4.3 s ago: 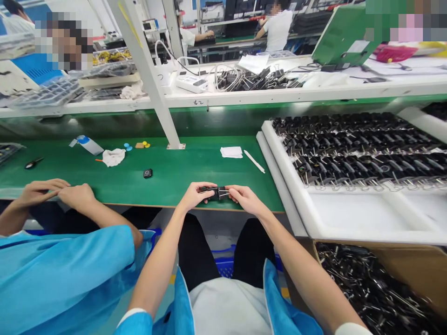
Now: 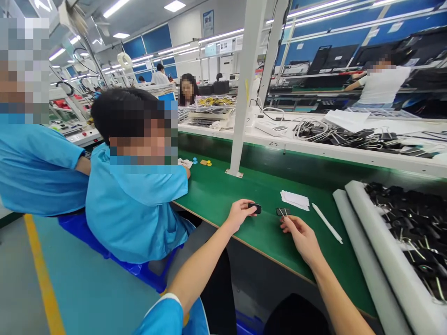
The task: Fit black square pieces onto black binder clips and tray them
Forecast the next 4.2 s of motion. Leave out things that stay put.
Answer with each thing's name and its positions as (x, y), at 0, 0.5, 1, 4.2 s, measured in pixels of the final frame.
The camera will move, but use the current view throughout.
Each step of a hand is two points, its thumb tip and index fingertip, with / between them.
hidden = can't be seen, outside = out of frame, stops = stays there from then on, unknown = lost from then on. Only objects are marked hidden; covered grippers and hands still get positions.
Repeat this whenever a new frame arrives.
black binder clip: (281, 212) (285, 218) (282, 217) (287, 232)
black square piece: (255, 208) (268, 210) (270, 211) (263, 221)
left hand: (260, 209)/(255, 205) (272, 210)/(267, 205) (275, 212)/(270, 206) (269, 225)/(267, 219)
right hand: (285, 219)/(283, 219) (295, 215)/(287, 220) (292, 217)/(279, 214) (293, 233)/(285, 235)

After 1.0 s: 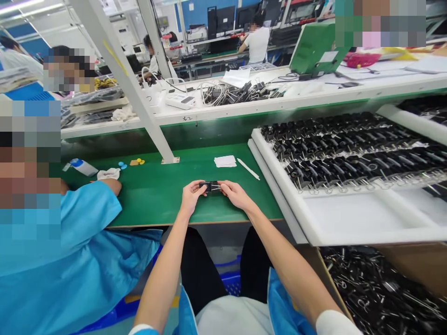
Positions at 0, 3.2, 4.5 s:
black binder clip: (216, 186) (222, 197) (211, 199)
black square piece: (205, 187) (203, 198) (203, 200)
left hand: (208, 186)/(205, 182) (207, 200)/(207, 195) (210, 199)/(209, 190)
right hand: (221, 184)/(214, 184) (225, 196)/(223, 200) (212, 200)/(209, 195)

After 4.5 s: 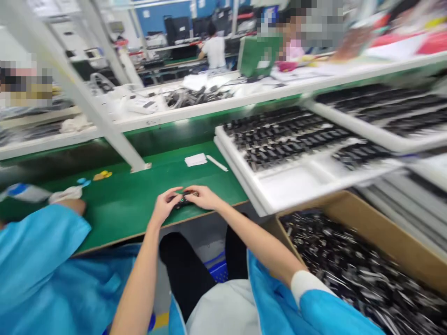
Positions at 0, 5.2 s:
left hand: (183, 197)/(183, 190) (169, 196)/(171, 196)

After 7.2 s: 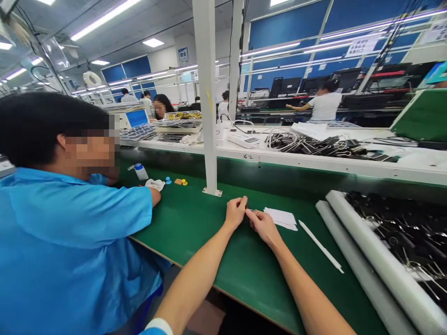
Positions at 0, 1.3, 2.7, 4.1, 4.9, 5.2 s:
left hand: (246, 196)/(243, 209) (244, 196)/(242, 209) (251, 196)/(246, 209) (234, 187)/(232, 198) (248, 193)/(244, 206) (252, 195)/(250, 203)
right hand: (245, 209)/(252, 223) (243, 209)/(248, 222) (243, 212)/(250, 224) (241, 216)/(251, 221) (243, 214)/(248, 221) (256, 205)/(252, 219)

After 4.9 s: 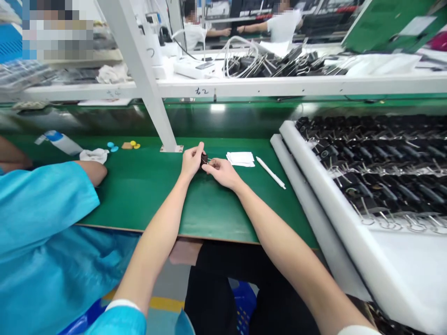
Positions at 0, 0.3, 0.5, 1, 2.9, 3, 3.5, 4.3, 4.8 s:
black binder clip: (205, 161) (209, 156) (209, 154) (204, 157) (215, 163) (217, 164) (219, 162) (221, 162) (218, 166)
black square piece: (202, 158) (204, 158) (204, 156) (199, 160) (208, 164) (209, 165) (211, 163) (213, 165) (211, 166)
left hand: (204, 141)/(204, 157) (208, 143)/(208, 153) (208, 144)/(210, 151) (207, 145)/(207, 154) (214, 146)/(212, 161) (216, 147)/(215, 160) (216, 147)/(216, 158) (221, 153)/(220, 156) (221, 158)/(220, 158)
right hand: (202, 165)/(209, 171) (214, 152)/(213, 168) (216, 151)/(215, 167) (208, 156)/(212, 170) (221, 144)/(214, 158) (225, 142)/(217, 159) (225, 141)/(218, 161) (228, 142)/(224, 160) (224, 144)/(222, 163)

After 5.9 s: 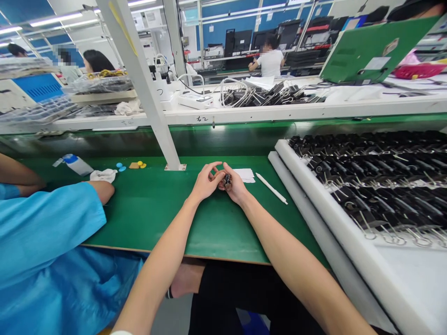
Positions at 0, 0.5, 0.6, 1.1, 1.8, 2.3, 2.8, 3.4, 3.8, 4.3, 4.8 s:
black square piece: (212, 176) (206, 173) (209, 176) (222, 174) (223, 176) (224, 176) (224, 175) (221, 175) stops
left hand: (223, 173)/(222, 164) (219, 168)/(218, 167) (224, 172)/(222, 172) (226, 176)/(225, 171) (228, 177)/(226, 173) (228, 177)/(230, 171) (228, 177)/(229, 172) (228, 177)/(223, 175) (230, 179)/(224, 177) (229, 182)/(220, 181) (227, 179)/(220, 179)
right hand: (223, 160)/(217, 176) (232, 156)/(228, 169) (232, 157)/(227, 170) (229, 161)/(227, 173) (228, 161)/(224, 175) (228, 160)/(225, 173) (230, 162)/(229, 172) (226, 162)/(227, 176) (228, 162)/(228, 175) (224, 163)/(226, 177) (222, 164)/(222, 177)

